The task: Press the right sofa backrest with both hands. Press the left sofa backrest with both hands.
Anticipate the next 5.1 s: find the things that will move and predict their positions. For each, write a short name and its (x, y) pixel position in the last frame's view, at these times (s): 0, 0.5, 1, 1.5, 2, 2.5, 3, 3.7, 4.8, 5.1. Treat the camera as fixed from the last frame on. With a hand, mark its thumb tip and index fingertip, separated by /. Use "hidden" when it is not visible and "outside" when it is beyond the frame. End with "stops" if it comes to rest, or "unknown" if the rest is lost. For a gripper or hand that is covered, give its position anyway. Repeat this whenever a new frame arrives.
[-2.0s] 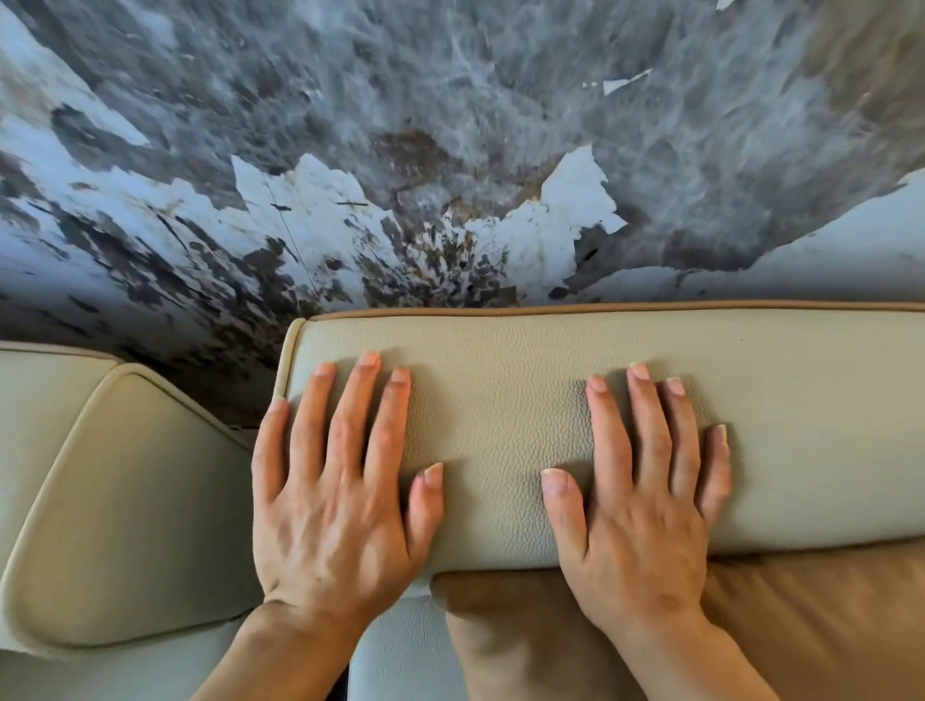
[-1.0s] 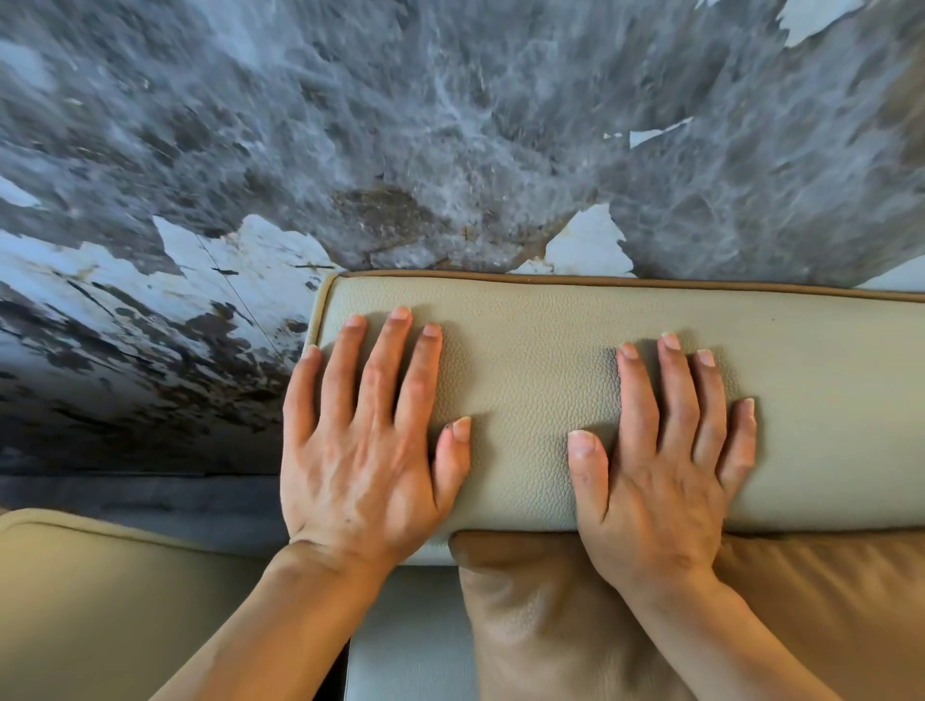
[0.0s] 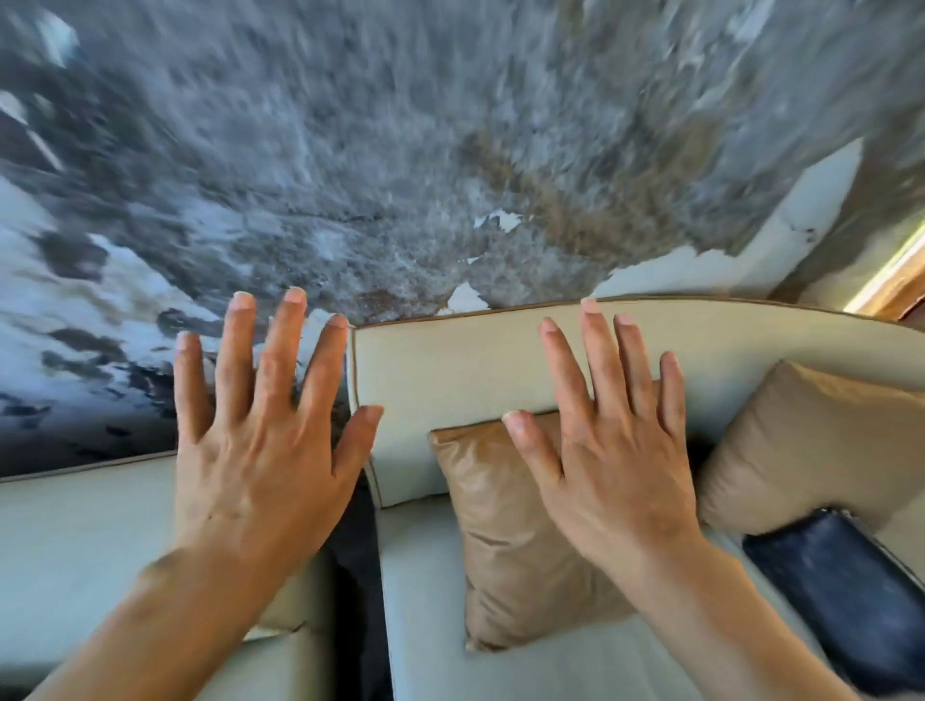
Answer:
cream sofa section with curved armrest: (108, 578) (108, 578) (108, 578) (108, 578) (108, 578) outside (3, 580) (29, 516) outside outside

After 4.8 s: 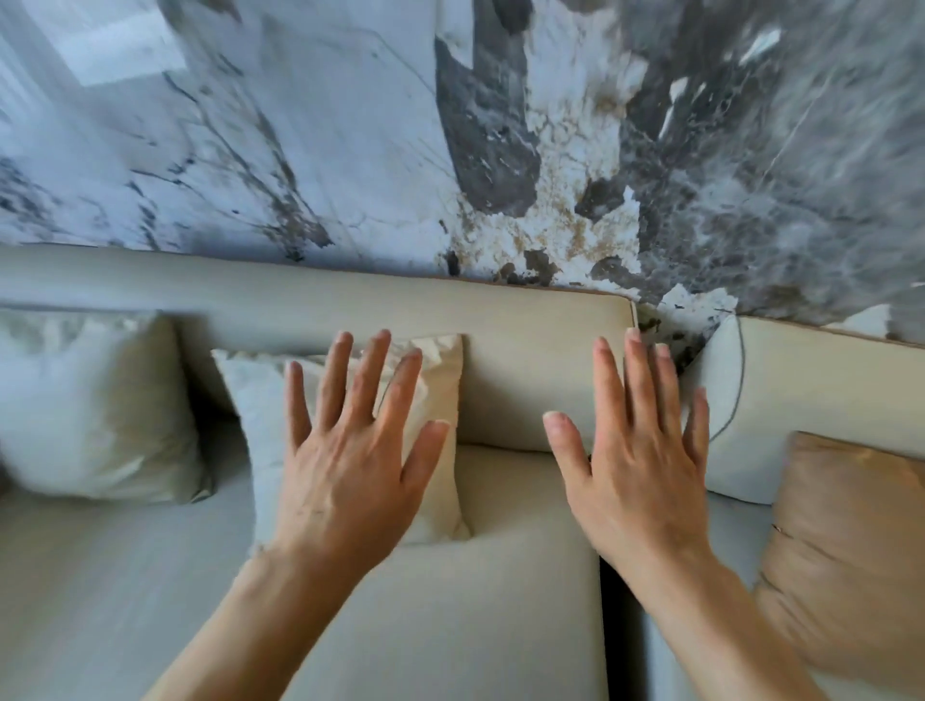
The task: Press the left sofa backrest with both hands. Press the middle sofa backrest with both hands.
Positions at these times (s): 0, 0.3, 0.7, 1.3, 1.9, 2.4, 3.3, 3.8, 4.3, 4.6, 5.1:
cream sofa section with curved armrest: (275, 520) (275, 520) (275, 520) (275, 520) (275, 520) (275, 520) (275, 520) (275, 520) (202, 397) (197, 379) (160, 330)
left hand: (426, 424)/(399, 356) outside unknown
right hand: (557, 418)/(607, 348) outside/(577, 534) unknown

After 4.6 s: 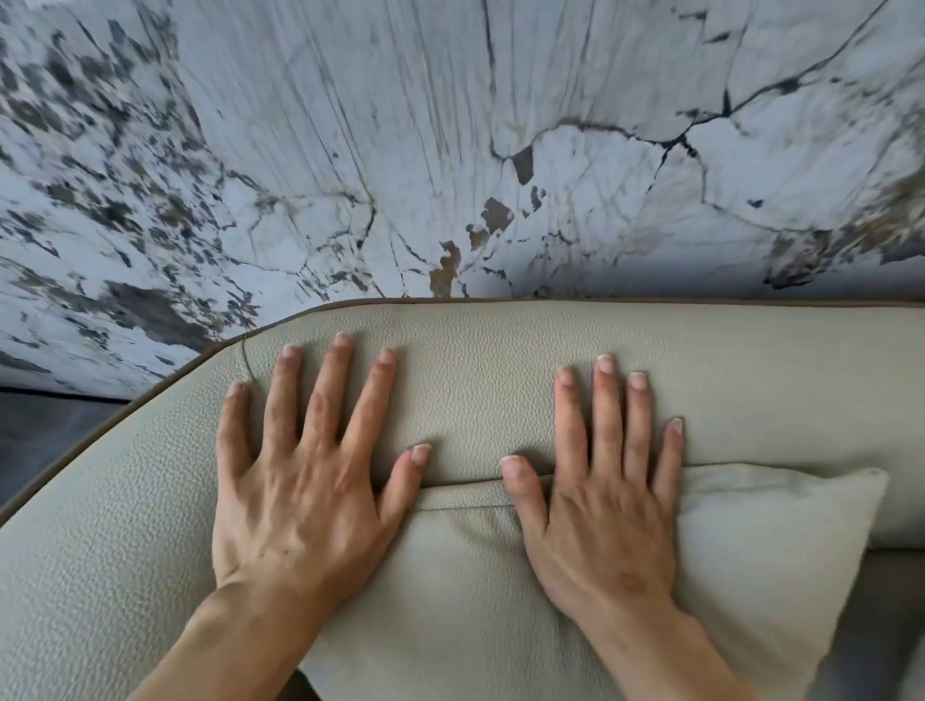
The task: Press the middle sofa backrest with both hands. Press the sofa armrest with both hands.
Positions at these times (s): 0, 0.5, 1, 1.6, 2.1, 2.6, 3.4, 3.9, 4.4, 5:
cream sofa section with curved armrest: (506, 499) (466, 443) (460, 422) outside stops
left hand: (415, 441)/(375, 356) (415, 356)/(382, 290) (419, 317)/(392, 260) (414, 323)/(391, 239) outside/(123, 438) unknown
right hand: (512, 450)/(574, 369) (499, 369)/(558, 305) (496, 336)/(556, 276) (503, 351)/(567, 276) (547, 682)/(698, 414) unknown

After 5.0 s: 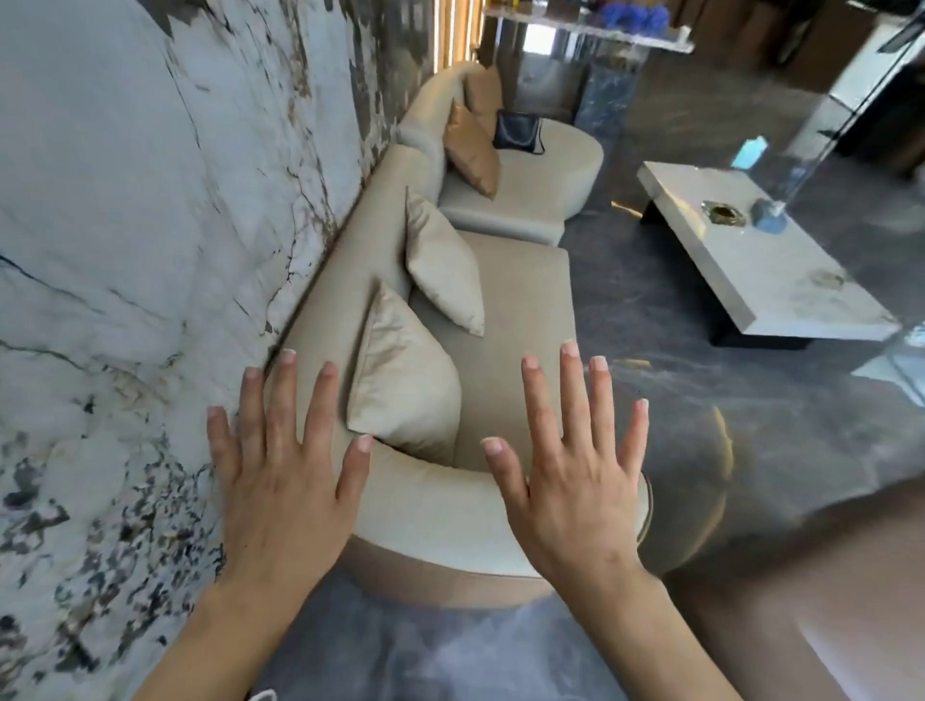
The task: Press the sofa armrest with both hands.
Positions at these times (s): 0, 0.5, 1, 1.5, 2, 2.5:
cream sofa section with curved armrest: (470, 369) (470, 369) (441, 426) (444, 414) (452, 382) (459, 379)
left hand: (357, 438)/(319, 363) (395, 526)/(374, 478) (406, 519)/(397, 485) (408, 490)/(404, 458) (419, 439)/(414, 413) (424, 438)/(415, 412)
right hand: (491, 434)/(532, 363) (477, 534)/(507, 485) (460, 540)/(482, 506) (462, 509)/(485, 480) (471, 457)/(491, 432) (472, 455)/(491, 430)

